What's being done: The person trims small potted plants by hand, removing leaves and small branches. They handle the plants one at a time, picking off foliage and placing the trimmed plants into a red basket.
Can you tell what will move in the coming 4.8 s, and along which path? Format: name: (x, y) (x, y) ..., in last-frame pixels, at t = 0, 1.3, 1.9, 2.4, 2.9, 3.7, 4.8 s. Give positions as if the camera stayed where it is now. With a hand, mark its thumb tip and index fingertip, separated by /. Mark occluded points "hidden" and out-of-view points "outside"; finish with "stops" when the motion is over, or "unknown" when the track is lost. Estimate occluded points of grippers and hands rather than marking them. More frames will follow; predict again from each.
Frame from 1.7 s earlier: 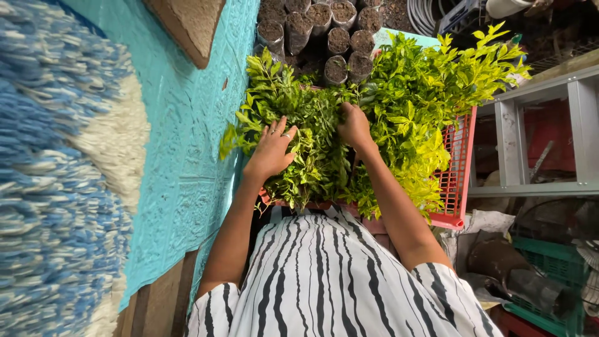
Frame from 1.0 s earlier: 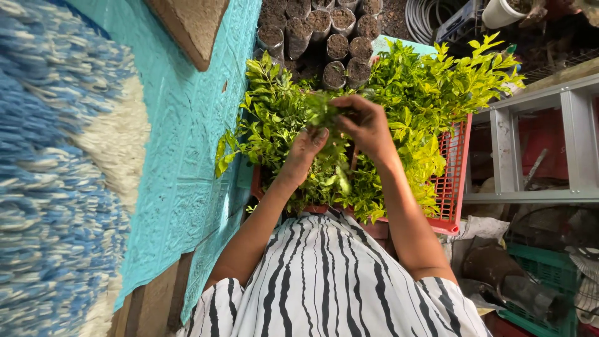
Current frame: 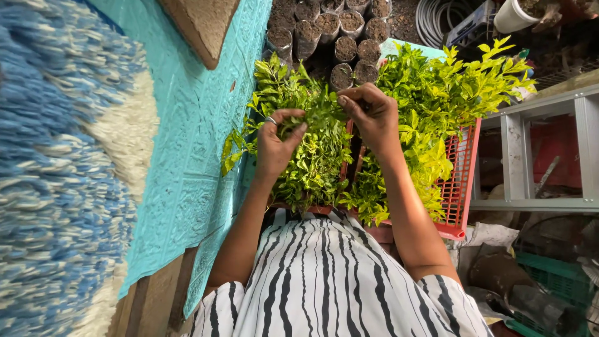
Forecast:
bunch of green leafy cuttings: (318, 110) (295, 109) (302, 93) (307, 105) (301, 127) (286, 146) (258, 137)
left hand: (305, 128)/(303, 120) (322, 121)/(320, 111) (305, 120)/(311, 118) (311, 131)/(312, 123) (327, 140)/(319, 135) (309, 141)/(304, 137) (290, 145)/(284, 139)
right hand: (340, 100)/(338, 96) (344, 129)/(342, 122) (344, 131)/(346, 127) (351, 135)/(346, 131) (339, 141)/(338, 137) (324, 128)/(324, 126) (354, 113)/(357, 111)

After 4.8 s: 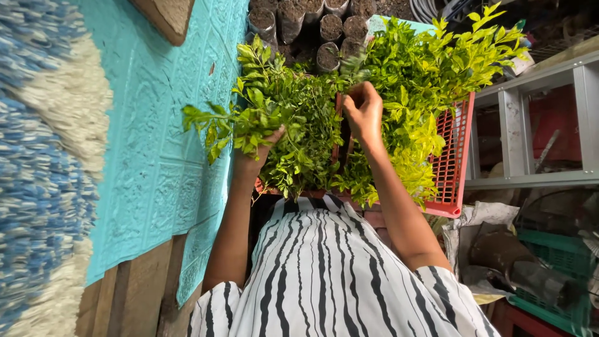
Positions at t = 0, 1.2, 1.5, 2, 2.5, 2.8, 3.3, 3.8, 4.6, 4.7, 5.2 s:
bunch of green leafy cuttings: (248, 124) (291, 67) (308, 74) (296, 105) (273, 63) (287, 61) (304, 72) (285, 44) (277, 38) (282, 42) (332, 68)
left hand: (282, 131)/(276, 125) (299, 89)/(297, 84) (310, 92)/(309, 85) (321, 114)/(318, 105) (298, 91)/(295, 84) (308, 87)/(303, 83) (321, 87)/(317, 89) (308, 68)/(298, 74) (301, 64)/(291, 76) (305, 68)/(296, 71) (327, 106)/(321, 104)
right hand: (346, 95)/(350, 93) (342, 111)/(341, 107) (335, 108)/(335, 108) (333, 106)/(331, 101) (306, 137)/(312, 101) (328, 119)/(324, 108) (327, 106)/(325, 103) (310, 125)/(314, 122) (312, 117)/(322, 113) (309, 124)/(315, 111) (325, 113)/(328, 105)

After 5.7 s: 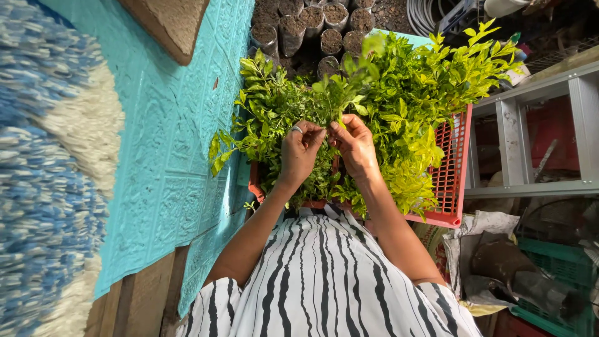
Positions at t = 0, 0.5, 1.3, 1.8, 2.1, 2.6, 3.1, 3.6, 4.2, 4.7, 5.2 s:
bunch of green leafy cuttings: (339, 92) (356, 104) (410, 113) (418, 117) (423, 117) (428, 116) (429, 124) (418, 128) (385, 133) (370, 141) (360, 147)
small soil-filled plastic planting bag: (328, 68) (328, 68) (328, 68) (341, 59) (332, 47) (330, 67) (345, 95) (354, 153) (347, 155) stops
left hand: (324, 132)/(320, 134) (323, 135)/(322, 138) (330, 82)/(326, 61) (345, 79)/(337, 47) (335, 63)/(326, 37) (333, 87)/(328, 53) (348, 106)/(346, 81) (349, 170)/(360, 135) (355, 174)/(359, 143) stops
right hand: (336, 125)/(341, 121) (379, 121)/(382, 121) (389, 128)/(391, 123) (403, 132)/(405, 128) (403, 133)/(408, 127) (415, 130)/(418, 125) (418, 140)/(424, 132) (401, 143)/(405, 138) (365, 149)/(370, 143) (363, 157)/(370, 143) (360, 160)/(367, 148)

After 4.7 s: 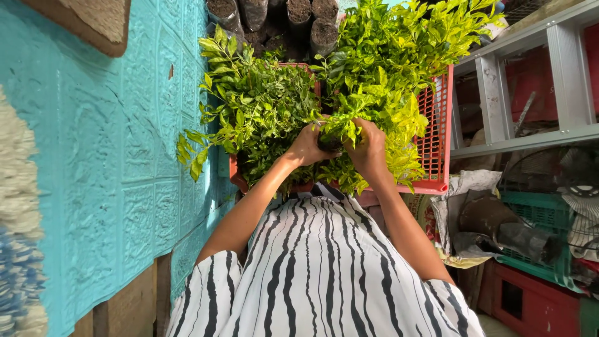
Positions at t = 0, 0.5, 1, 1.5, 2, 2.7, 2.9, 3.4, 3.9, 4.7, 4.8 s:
bunch of green leafy cuttings: (351, 120) (342, 127) (345, 132) (341, 129) (343, 134) (341, 133) (343, 133) (337, 102) (264, 125) (237, 158) (239, 155)
small soil-filled plastic planting bag: (328, 140) (327, 141) (330, 145) (330, 144) (331, 146) (332, 146) (333, 146) (332, 133) (273, 159) (242, 187) (245, 186)
left hand: (340, 155)/(341, 125) (339, 155)/(338, 122) (339, 157)/(337, 123) (339, 157)/(336, 124) (338, 155)/(335, 125) (334, 163)/(337, 125) (333, 160)/(334, 123) (342, 149)/(339, 113) (292, 171)/(282, 138) (267, 198)/(252, 169) (269, 195)/(249, 161)
right hand: (346, 138)/(352, 122) (343, 141)/(349, 127) (343, 148)/(340, 137) (344, 143)/(342, 135) (343, 150)/(340, 135) (338, 150)/(346, 133) (347, 155)/(353, 132) (329, 154)/(328, 130) (298, 164)/(282, 138) (266, 65)/(265, 71) (274, 57)/(271, 62)

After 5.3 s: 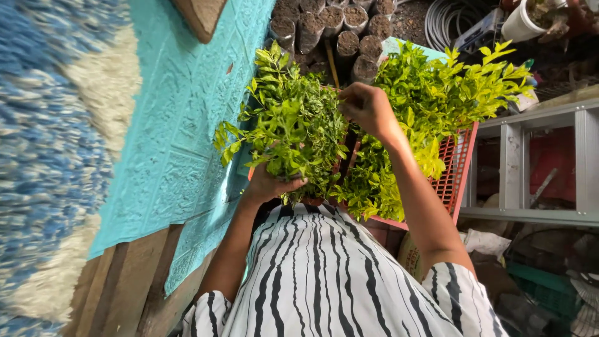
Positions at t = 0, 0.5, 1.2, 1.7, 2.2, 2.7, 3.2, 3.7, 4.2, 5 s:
bunch of green leafy cuttings: (284, 140) (279, 142) (271, 143) (266, 144) (279, 136) (299, 139) (280, 134) (289, 137) (294, 140) (291, 130)
small soil-filled plastic planting bag: (283, 172) (280, 175) (271, 177) (267, 176) (284, 169) (297, 167) (288, 168) (300, 162) (308, 162) (306, 156)
bunch of green leafy sprigs: hidden hidden (322, 95) (315, 84) (312, 119) (328, 114) (344, 93) (342, 90) (326, 96) (314, 88)
left hand: (304, 183)/(296, 148) (298, 181)/(292, 153) (287, 183)/(281, 156) (286, 182)/(275, 149) (301, 177)/(297, 143) (307, 181)/(308, 165) (300, 182)/(300, 145) (309, 185)/(316, 138) (303, 189)/(313, 142) (309, 178)/(313, 128)
right hand: (340, 108)/(340, 100) (337, 94)/(342, 76) (338, 102)/(338, 89) (333, 115)/(329, 100) (331, 142)/(330, 143) (342, 117)/(343, 124) (360, 99)/(361, 104) (364, 95)/(364, 102) (346, 100)/(345, 107) (343, 120)/(342, 119)

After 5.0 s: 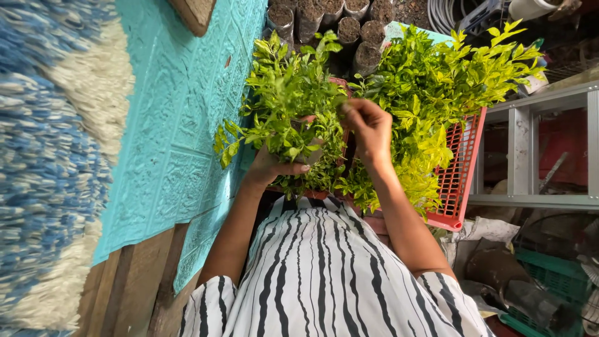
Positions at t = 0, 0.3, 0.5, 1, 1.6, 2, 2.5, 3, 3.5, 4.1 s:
bunch of green leafy cuttings: (285, 124) (277, 125) (281, 127) (279, 129) (284, 136) (284, 122) (292, 114) (297, 99) (347, 77) (359, 71)
small soil-filled plastic planting bag: (301, 150) (297, 150) (300, 150) (299, 152) (299, 156) (300, 153) (299, 151) (301, 131) (329, 114) (340, 118)
bunch of green leafy sprigs: (307, 80) (303, 75) (307, 78) (303, 80) (303, 90) (319, 93) (342, 90) (378, 84) (396, 67) (398, 59)
left hand: (306, 172)/(307, 121) (300, 174)/(301, 120) (302, 174)/(305, 122) (301, 175)/(301, 121) (308, 181)/(311, 132) (304, 169)/(306, 131) (308, 165)/(309, 138) (315, 145)/(312, 121) (349, 129)/(341, 112) (359, 138)/(351, 122)
right hand: (339, 111)/(337, 110) (329, 118)/(341, 98) (322, 120)/(319, 109) (344, 104)/(342, 106) (320, 112)/(314, 106) (330, 114)/(324, 107) (330, 120)/(328, 111) (353, 112)/(355, 108) (362, 98)/(364, 100) (360, 97)/(366, 101)

